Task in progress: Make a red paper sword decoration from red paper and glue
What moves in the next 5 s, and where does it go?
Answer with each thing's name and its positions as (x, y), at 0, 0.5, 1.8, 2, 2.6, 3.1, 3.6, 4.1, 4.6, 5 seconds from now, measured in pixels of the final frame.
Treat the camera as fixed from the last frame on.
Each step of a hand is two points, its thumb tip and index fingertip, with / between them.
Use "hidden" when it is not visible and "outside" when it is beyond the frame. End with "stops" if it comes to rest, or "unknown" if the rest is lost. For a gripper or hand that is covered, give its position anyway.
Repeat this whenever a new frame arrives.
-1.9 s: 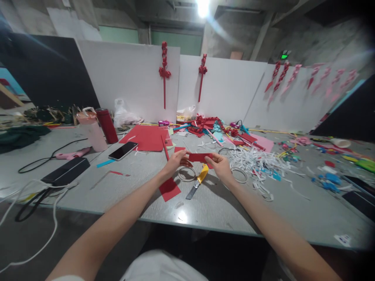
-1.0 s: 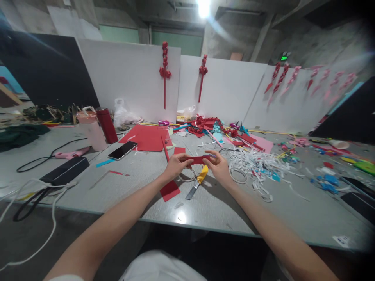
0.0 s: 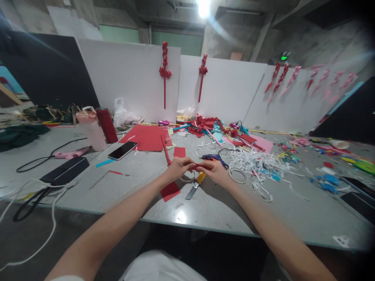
short folded red paper strip: (196, 165) (197, 164) (196, 164) (197, 164) (195, 176) (192, 180) (195, 165) (197, 164) (194, 163) (194, 163)
left hand: (195, 165)/(195, 167) (194, 162)/(193, 165) (191, 166)/(193, 169) (191, 166)/(192, 168) (190, 177)/(195, 180) (197, 176)/(201, 171) (195, 162)/(192, 161) (196, 160)/(193, 163) (198, 162)/(196, 164) (197, 164)/(198, 163)
right hand: (199, 168)/(197, 169) (200, 167)/(199, 167) (203, 166)/(200, 166) (203, 166)/(200, 167) (204, 166)/(199, 167) (198, 171)/(192, 172) (197, 163)/(196, 160) (202, 161)/(199, 160) (199, 164)/(195, 163) (199, 165)/(194, 163)

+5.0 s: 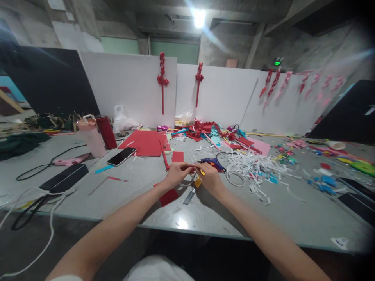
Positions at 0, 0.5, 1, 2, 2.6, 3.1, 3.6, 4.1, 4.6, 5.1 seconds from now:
left hand: (194, 169)/(195, 167) (193, 171)/(197, 170) (192, 171)/(196, 171) (193, 171)/(195, 172) (186, 159)/(185, 159) (190, 163)/(188, 163) (195, 170)/(193, 166) stops
right hand: (196, 169)/(192, 167) (196, 170)/(192, 169) (196, 170)/(191, 169) (197, 169)/(194, 170) (235, 152)/(232, 152) (202, 167)/(201, 156) (194, 175)/(192, 166) (196, 173)/(193, 167) (197, 170)/(195, 168) (198, 169)/(196, 167)

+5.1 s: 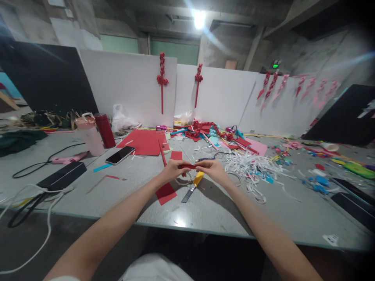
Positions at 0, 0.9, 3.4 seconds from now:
right hand: (196, 168)/(194, 166) (193, 172)/(191, 170) (183, 99)/(183, 102)

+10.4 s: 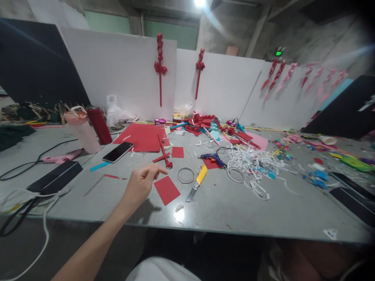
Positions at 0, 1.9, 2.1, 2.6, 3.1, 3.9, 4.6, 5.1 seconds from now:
short folded red paper strip: (161, 158) (166, 157) (167, 156) (188, 164) (192, 160) (191, 159) stops
long red paper sword blade: (163, 150) (163, 150) (163, 150) (163, 150) (162, 147) (162, 147) (164, 148) (187, 151)
left hand: (158, 168)/(166, 177) (163, 159)/(165, 160) (164, 158)/(166, 160) (186, 165)/(185, 163) (168, 163)/(164, 158) (167, 158)/(168, 157) (169, 154)/(167, 149) (180, 161)/(182, 153)

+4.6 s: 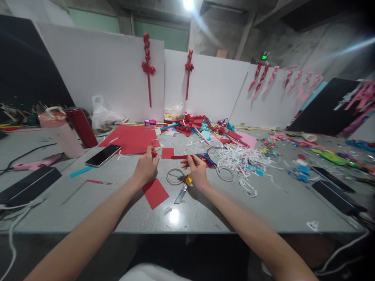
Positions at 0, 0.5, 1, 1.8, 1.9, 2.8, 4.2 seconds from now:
long red paper sword blade: (154, 149) (176, 152) (177, 152) (178, 150) (177, 151) (187, 151) (184, 152)
left hand: (157, 155)/(155, 151) (168, 162)/(170, 154) (171, 164)/(175, 155) (171, 158)/(168, 160) (171, 158)/(168, 160) (182, 153)/(182, 152) (178, 161)/(182, 159)
right hand: (189, 156)/(185, 162) (189, 155)/(186, 161) (185, 158)/(181, 166) (179, 166)/(174, 162) (178, 168)/(175, 156) (183, 166)/(178, 162) (180, 162)/(179, 164)

